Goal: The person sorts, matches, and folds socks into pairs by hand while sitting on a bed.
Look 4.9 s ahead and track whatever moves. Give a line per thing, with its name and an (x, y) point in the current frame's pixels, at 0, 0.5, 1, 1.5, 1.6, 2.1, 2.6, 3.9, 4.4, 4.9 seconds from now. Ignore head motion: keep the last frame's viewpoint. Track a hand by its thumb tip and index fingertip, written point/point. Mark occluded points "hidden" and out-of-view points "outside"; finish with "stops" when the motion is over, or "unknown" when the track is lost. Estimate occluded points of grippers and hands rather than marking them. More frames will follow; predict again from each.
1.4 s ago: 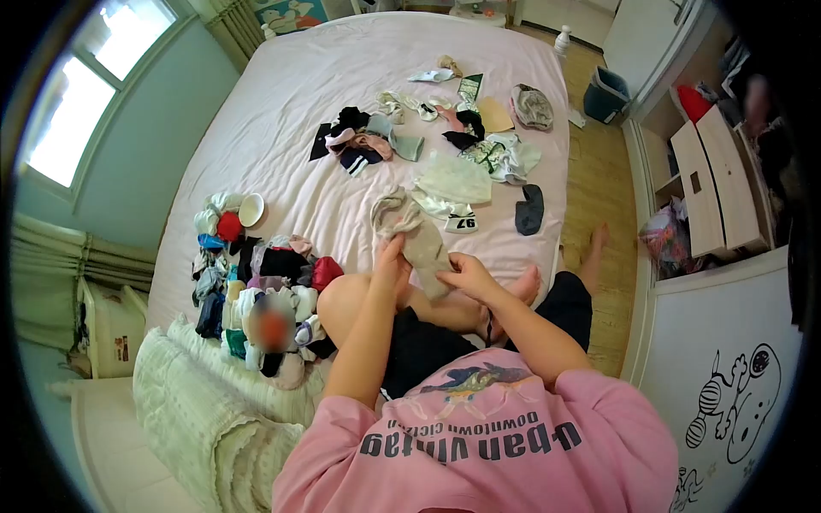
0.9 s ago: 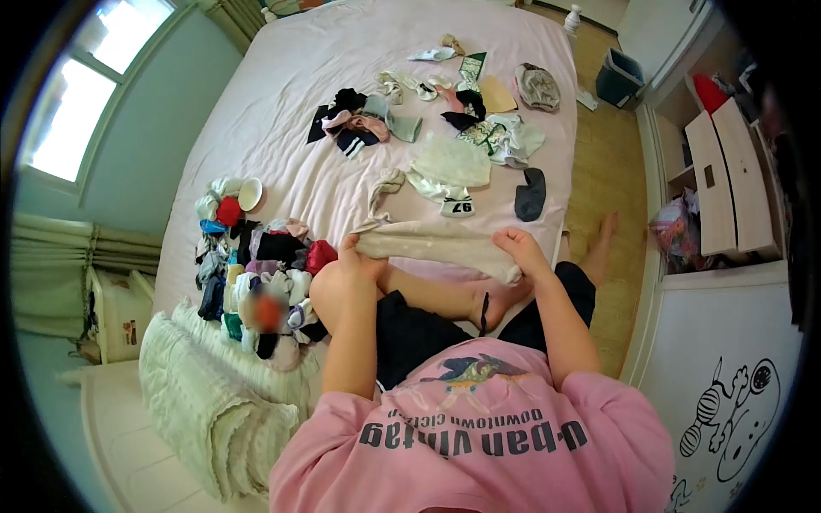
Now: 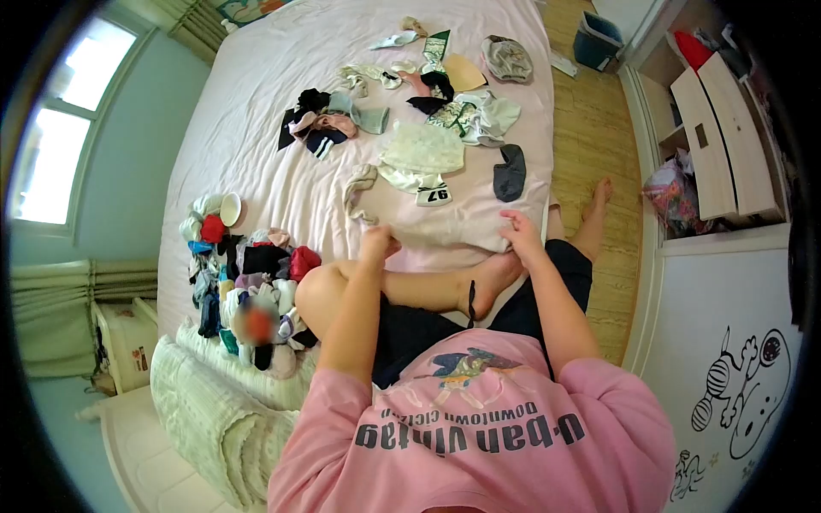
beige sock: (446, 231) (459, 230) (456, 220) (427, 231) stops
beige sock: (355, 191) (355, 191) (355, 191) (355, 191) (357, 187) (395, 194) (416, 240) (453, 239) (454, 241) (428, 242)
left hand: (389, 224)/(395, 233) (418, 242)/(412, 232) (405, 213)/(403, 210) (379, 215)/(371, 216) (357, 209)/(346, 208) (403, 244)/(403, 233) (417, 249)/(398, 227) (413, 254)/(419, 239) (421, 270)/(424, 265) (420, 256)/(418, 239)
right hand: (499, 229)/(501, 215) (503, 246)/(504, 225) (511, 207)/(509, 207) (485, 209)/(494, 197) (471, 231)/(472, 213) (432, 212)/(420, 222) (418, 272)/(417, 231) (466, 214)/(459, 212) (463, 216)/(457, 215) (453, 249)/(454, 225)

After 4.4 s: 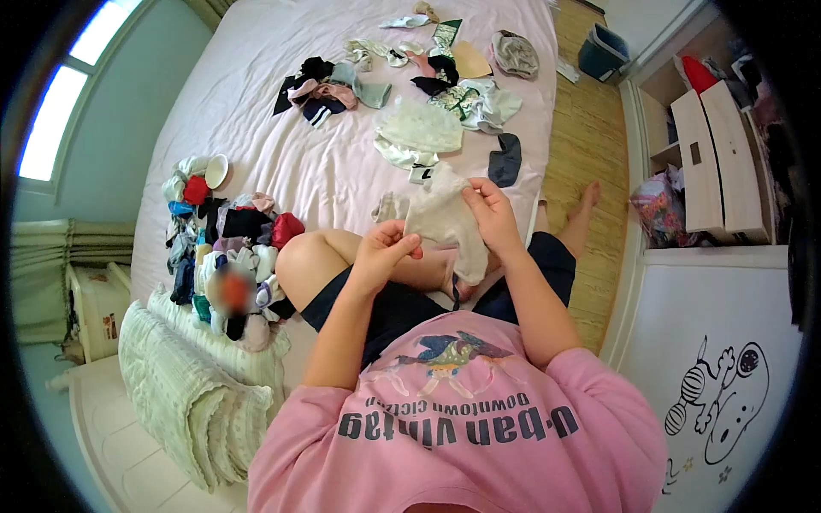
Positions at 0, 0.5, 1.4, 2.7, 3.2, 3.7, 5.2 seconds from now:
beige sock: (391, 208) (391, 208) (391, 208) (433, 203) (466, 199) (433, 227) (447, 241)
beige sock: (446, 218) (417, 216) (426, 241) (436, 205) (472, 200) (439, 212) (453, 227)
left hand: (416, 239)/(420, 234) (416, 224)/(414, 209) (351, 232)/(367, 220) (469, 216)/(465, 184) (470, 190)/(478, 186) (427, 166)/(443, 164) (436, 182)/(461, 192)
right hand: (464, 189)/(458, 188) (449, 222)/(451, 200) (504, 237)/(501, 224) (507, 196)/(515, 193) (505, 151)/(504, 137) (454, 198)/(438, 188) (456, 206)/(452, 178)

